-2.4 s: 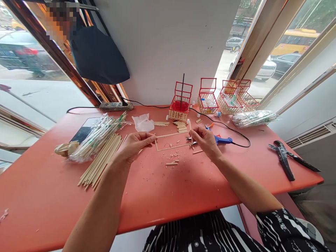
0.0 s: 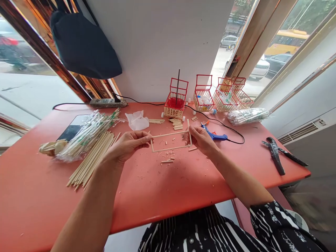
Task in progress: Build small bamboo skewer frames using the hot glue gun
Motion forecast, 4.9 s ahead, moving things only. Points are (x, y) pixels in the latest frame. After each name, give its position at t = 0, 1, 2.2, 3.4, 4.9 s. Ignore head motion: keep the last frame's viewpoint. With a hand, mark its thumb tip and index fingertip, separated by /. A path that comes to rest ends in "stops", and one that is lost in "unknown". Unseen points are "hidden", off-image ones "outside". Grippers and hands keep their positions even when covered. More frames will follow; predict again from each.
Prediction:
rectangular bamboo skewer frame: (171, 141) (171, 139) (166, 130) (168, 131) (231, 100)
left hand: (153, 138)/(151, 140) (156, 135)/(153, 138) (151, 130)/(148, 132) (149, 129)/(150, 131) (140, 120)/(137, 136)
right hand: (189, 125)/(189, 137) (186, 126)/(189, 135) (184, 128)/(185, 135) (184, 127)/(186, 135) (242, 107)/(237, 119)

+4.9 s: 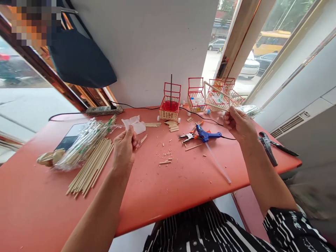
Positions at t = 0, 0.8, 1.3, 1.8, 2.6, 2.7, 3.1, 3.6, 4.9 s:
rectangular bamboo skewer frame: (219, 98) (228, 146) (183, 144) (168, 132) (164, 132) (167, 131) (172, 138) (170, 141) (144, 130)
left hand: (134, 122)/(133, 138) (155, 130)/(154, 145) (169, 146)/(170, 146) (155, 139)/(155, 138) (155, 138)/(153, 136) (156, 138)/(154, 136) (159, 140)/(159, 139) (158, 141)/(159, 141) (129, 129)/(128, 132)
right hand: (230, 104)/(227, 115) (250, 147)/(248, 156) (199, 139)/(201, 147) (212, 138)/(212, 135) (214, 132)/(212, 131) (215, 132)/(213, 130) (213, 124)/(208, 125) (184, 137)/(187, 145) (186, 138)/(183, 152)

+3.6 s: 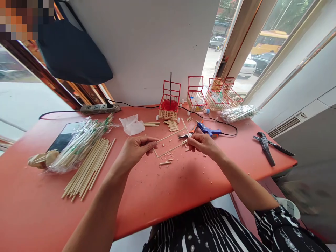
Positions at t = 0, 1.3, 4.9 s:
rectangular bamboo skewer frame: (171, 143) (144, 131) (122, 137)
long bamboo skewer: hidden (134, 149) (154, 136)
left hand: (159, 143)/(160, 142) (128, 130)/(128, 134) (158, 146)/(156, 143)
right hand: (186, 138)/(188, 147) (187, 140)/(184, 153) unknown

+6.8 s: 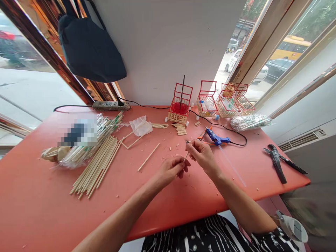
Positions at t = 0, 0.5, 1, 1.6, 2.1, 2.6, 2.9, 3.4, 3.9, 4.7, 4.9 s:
long bamboo skewer: (185, 160) (171, 160) (169, 159) (169, 163) (169, 165) (169, 165) (168, 165) (168, 165) (163, 155) (164, 163) (161, 162)
short bamboo stick piece: hidden hidden hidden (180, 149) (179, 151) (179, 152) (179, 151) (179, 152) (177, 154) (178, 160) (178, 157)
left hand: (189, 162)/(189, 165) (180, 151)/(180, 156) (177, 150)/(177, 151) (179, 153)/(179, 150) (179, 154)/(179, 153) (179, 155)/(178, 152) (179, 154)/(179, 152) (180, 155)/(179, 152) (176, 153)/(174, 156) (179, 158)/(175, 162) (179, 157)/(177, 162)
right hand: (185, 144)/(187, 151) (185, 133)/(184, 135) (183, 133)/(180, 134) (183, 150)/(183, 153) (182, 151)/(183, 155) (181, 152)/(182, 155) (181, 152)/(181, 154) (181, 152)/(182, 155) (178, 154)/(180, 157) (180, 158)/(181, 161) (180, 156)/(181, 159)

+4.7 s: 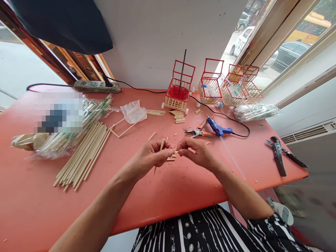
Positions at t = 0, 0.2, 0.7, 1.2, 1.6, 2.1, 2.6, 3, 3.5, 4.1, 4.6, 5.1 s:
left hand: (177, 150)/(172, 154) (177, 149)/(174, 154) (175, 149)/(173, 154) (177, 151)/(173, 155) (176, 150)/(170, 156) (174, 147)/(169, 152) (174, 144)/(170, 145) (174, 149)/(172, 153) (176, 148)/(172, 154) (175, 152)/(174, 156) (177, 151)/(175, 156) (177, 152)/(174, 155)

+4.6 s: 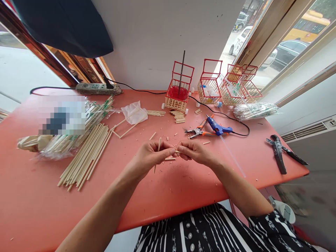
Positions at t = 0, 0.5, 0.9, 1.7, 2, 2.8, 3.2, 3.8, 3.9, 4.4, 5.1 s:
long bamboo skewer: (158, 154) (159, 154) (160, 156) (161, 155) (161, 156) (159, 153) (155, 144) (157, 149) stops
short bamboo stick piece: (177, 151) (177, 153) (177, 152) (178, 152) (178, 151) (176, 147) (184, 141) (176, 145) (176, 146) (184, 143) (186, 145)
left hand: (178, 150)/(175, 155) (178, 151)/(175, 155) (178, 150)/(176, 155) (178, 149)/(176, 154) (177, 148)/(176, 153) (175, 144)/(175, 148) (170, 141)/(169, 145) (175, 144)/(172, 147) (176, 145)/(173, 150) (165, 133)/(163, 133) (166, 136)/(166, 138)
right hand: (177, 147)/(181, 157) (177, 148)/(181, 158) (177, 148)/(181, 157) (178, 147)/(180, 156) (178, 146)/(182, 156) (177, 148)/(178, 151) (184, 143)/(180, 150) (177, 145)/(177, 148) (177, 146)/(177, 148) (187, 142)/(186, 145) (203, 125)/(200, 131)

